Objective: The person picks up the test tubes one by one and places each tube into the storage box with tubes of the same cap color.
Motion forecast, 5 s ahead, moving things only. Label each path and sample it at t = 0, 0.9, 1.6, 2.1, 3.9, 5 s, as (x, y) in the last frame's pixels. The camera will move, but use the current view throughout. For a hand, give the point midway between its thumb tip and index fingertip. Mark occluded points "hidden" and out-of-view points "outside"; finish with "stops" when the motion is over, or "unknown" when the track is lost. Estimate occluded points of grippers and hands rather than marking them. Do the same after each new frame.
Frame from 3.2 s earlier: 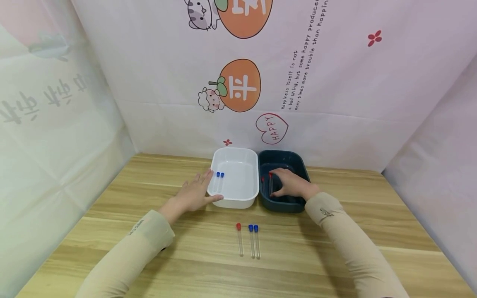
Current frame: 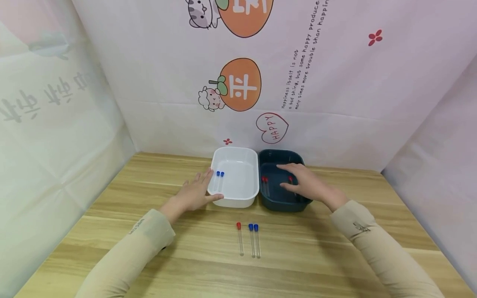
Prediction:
blue-capped test tube: (257, 240) (257, 240) (257, 240) (257, 240) (261, 236) (257, 206)
right hand: (284, 176) (279, 198) (265, 224) (260, 235) (262, 234) (259, 205)

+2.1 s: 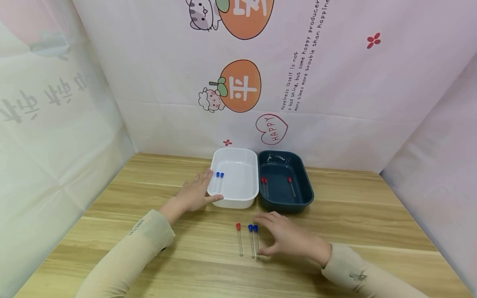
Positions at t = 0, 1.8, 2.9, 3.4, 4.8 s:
blue-capped test tube: (257, 241) (260, 236) (256, 206) (244, 195) (232, 180)
right hand: (259, 236) (261, 235) (259, 206) (247, 194) (235, 179)

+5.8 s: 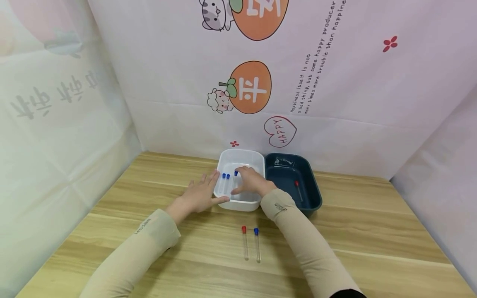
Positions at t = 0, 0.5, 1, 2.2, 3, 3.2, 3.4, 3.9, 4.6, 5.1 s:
right hand: (237, 181) (236, 183) (236, 184) (239, 172) (248, 171) (253, 174) (259, 177) (265, 192) (269, 228) (268, 240)

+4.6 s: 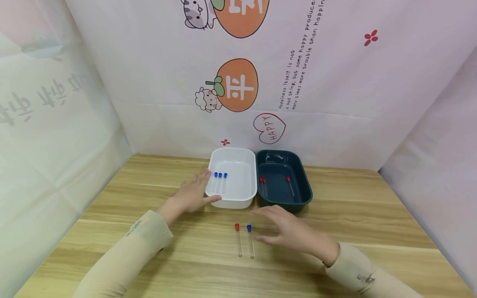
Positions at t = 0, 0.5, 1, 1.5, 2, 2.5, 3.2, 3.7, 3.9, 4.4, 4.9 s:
blue-capped test tube: (250, 241) (250, 241) (250, 241) (249, 243) (250, 241) (253, 231) (250, 207) (246, 192) (244, 187) (239, 182) (234, 181)
right hand: (259, 225) (259, 236) (256, 241) (252, 242) (253, 240) (257, 229) (254, 207) (250, 192) (248, 188) (244, 183) (238, 181)

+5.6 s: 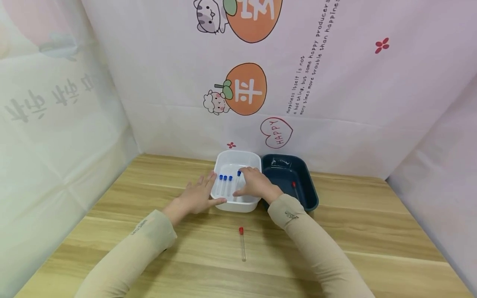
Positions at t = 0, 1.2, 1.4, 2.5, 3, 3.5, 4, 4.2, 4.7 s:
right hand: (241, 183) (237, 184) (238, 185) (238, 186) (238, 184) (239, 178) (240, 172) (240, 171) (241, 183)

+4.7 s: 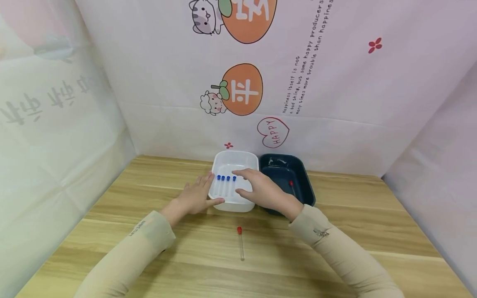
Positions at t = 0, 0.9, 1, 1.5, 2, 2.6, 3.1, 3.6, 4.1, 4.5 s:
red-capped test tube: (241, 243) (241, 243) (241, 243) (241, 243) (241, 243) (241, 244) (242, 241) (246, 236) (255, 223) (269, 211)
right hand: (239, 183) (251, 221) (251, 226) (248, 240) (246, 242) (246, 243) (246, 240) (250, 235) (260, 221) (273, 210)

